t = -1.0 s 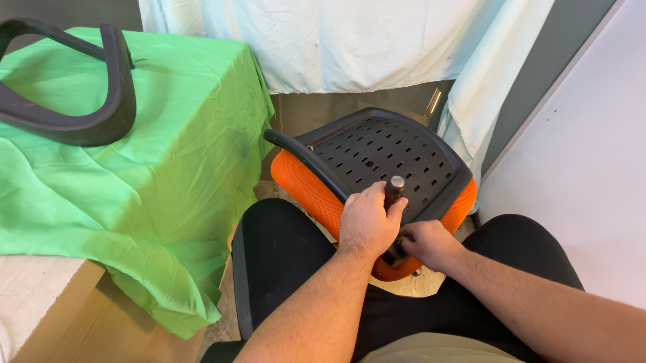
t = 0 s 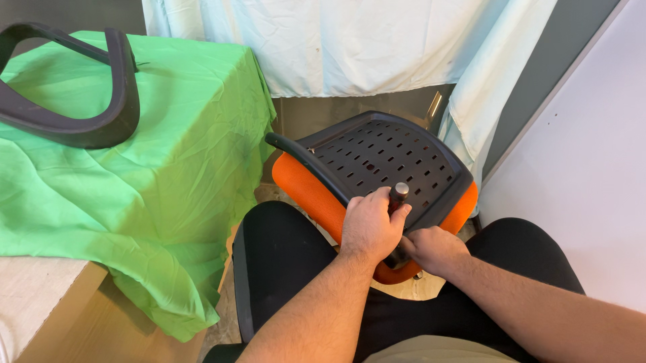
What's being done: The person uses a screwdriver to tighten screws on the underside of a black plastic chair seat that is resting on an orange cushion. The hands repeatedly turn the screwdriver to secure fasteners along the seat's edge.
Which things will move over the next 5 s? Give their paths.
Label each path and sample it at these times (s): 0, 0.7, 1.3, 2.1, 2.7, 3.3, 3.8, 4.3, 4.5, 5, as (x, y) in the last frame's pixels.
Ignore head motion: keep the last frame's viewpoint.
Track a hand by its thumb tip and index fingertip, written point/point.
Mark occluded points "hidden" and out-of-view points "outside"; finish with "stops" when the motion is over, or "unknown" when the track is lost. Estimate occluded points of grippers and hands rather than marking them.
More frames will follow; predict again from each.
red and black screwdriver: (397, 204) (413, 217) (450, 205) (445, 206) (438, 208) (427, 209) (424, 204) stops
left hand: (407, 208)/(394, 205) (425, 230)/(412, 209) (394, 249)/(392, 248) (387, 246)/(393, 238) (391, 246)/(394, 241) (417, 222)/(411, 224) (425, 216)/(418, 206) (424, 211)/(416, 199) stops
right hand: (399, 237)/(408, 248) (411, 234)/(409, 218) (445, 202)/(452, 191) (440, 205)/(456, 190) (431, 209)/(444, 188) (439, 194)/(443, 165) (432, 189)/(431, 169) (440, 174)/(423, 165) (435, 180)/(424, 169) (436, 177)/(425, 170)

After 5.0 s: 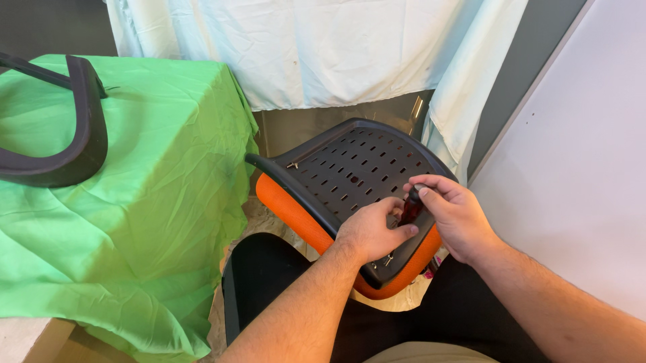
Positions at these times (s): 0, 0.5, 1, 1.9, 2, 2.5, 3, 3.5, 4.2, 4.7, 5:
right hand: (422, 188)/(411, 181) (428, 192)/(410, 182) (418, 194)/(415, 185) (415, 197)/(412, 183) (424, 196)/(408, 183) (418, 193)/(416, 187) (423, 194)/(411, 184) (427, 195)/(411, 180) (416, 205)/(404, 188) (411, 211)/(411, 194) (408, 208)/(408, 195)

